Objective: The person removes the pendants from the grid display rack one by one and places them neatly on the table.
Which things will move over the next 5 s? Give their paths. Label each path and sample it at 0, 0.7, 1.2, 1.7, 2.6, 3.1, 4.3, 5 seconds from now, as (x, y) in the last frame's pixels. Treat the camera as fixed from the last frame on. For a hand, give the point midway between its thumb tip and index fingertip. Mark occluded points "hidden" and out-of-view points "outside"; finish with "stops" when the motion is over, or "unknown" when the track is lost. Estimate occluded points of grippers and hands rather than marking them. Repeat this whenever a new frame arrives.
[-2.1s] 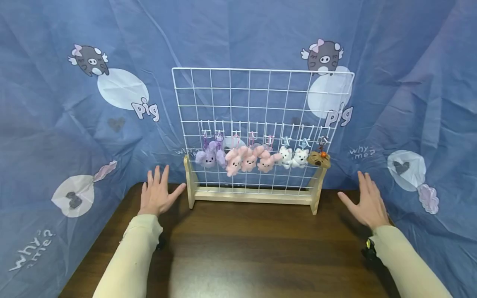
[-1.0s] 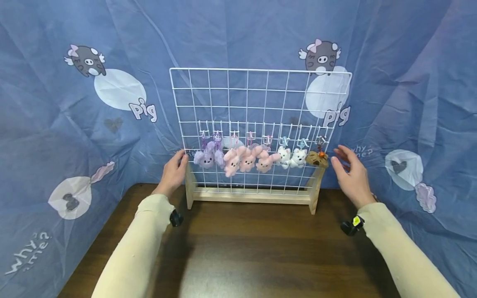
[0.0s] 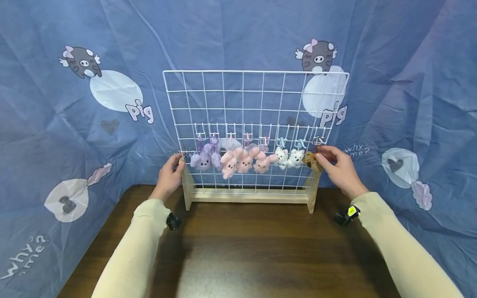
brown capybara plush pendant: (311, 160) (312, 161) (313, 161) (312, 163) (313, 168) (313, 185) (296, 220) (290, 235)
right hand: (311, 151) (311, 150) (311, 149) (308, 151) (312, 153) (309, 167) (291, 205) (285, 218)

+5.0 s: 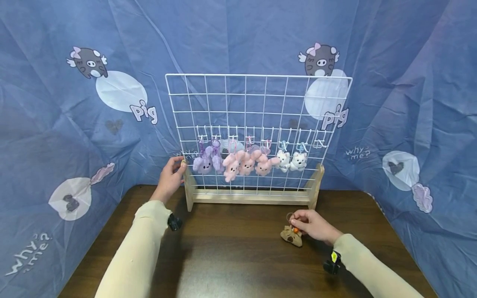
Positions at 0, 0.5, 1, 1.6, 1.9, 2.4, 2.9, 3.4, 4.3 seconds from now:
right hand: (286, 219) (285, 222) (281, 222) (283, 206) (290, 187) (299, 167) (298, 158) (295, 157) (293, 153)

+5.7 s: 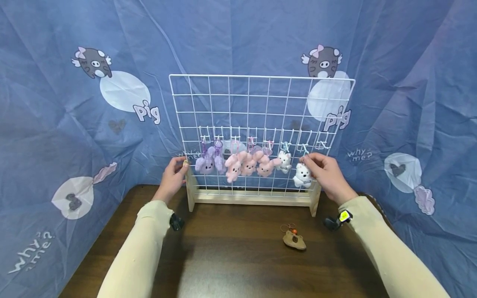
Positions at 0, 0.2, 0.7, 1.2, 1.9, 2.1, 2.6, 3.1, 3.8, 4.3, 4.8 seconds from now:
white bear plush pendant: (303, 175) (305, 176) (308, 178) (303, 188) (283, 209) (277, 214) (272, 222) (267, 231) (264, 235) stops
right hand: (296, 159) (296, 159) (297, 161) (292, 171) (275, 192) (272, 197) (266, 205) (261, 214) (259, 218) (259, 220) (264, 217)

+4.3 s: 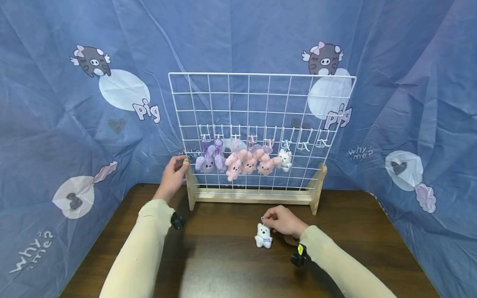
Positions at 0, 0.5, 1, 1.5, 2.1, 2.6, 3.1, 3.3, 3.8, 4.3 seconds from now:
right hand: (259, 219) (265, 215) (269, 205) (280, 187) (288, 167) (286, 162) (282, 157) (281, 157) (280, 157) (280, 153)

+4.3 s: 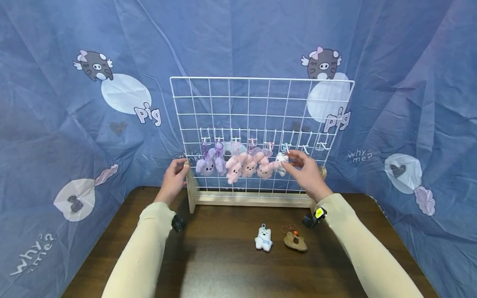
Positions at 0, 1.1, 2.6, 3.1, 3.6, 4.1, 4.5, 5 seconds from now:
white bear plush pendant: (281, 163) (284, 168) (280, 177) (273, 184) (263, 194) (256, 201) (252, 210) (247, 221)
right hand: (279, 156) (279, 157) (280, 162) (273, 169) (264, 181) (257, 189) (252, 197) (247, 207)

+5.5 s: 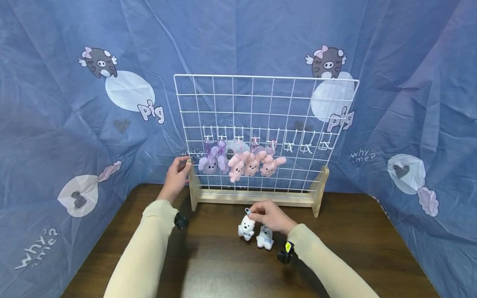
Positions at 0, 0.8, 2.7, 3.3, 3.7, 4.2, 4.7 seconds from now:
white bear plush pendant: (247, 228) (241, 235) stops
right hand: (246, 214) (239, 219) (264, 189) (271, 174) (273, 169) (272, 164) (270, 162)

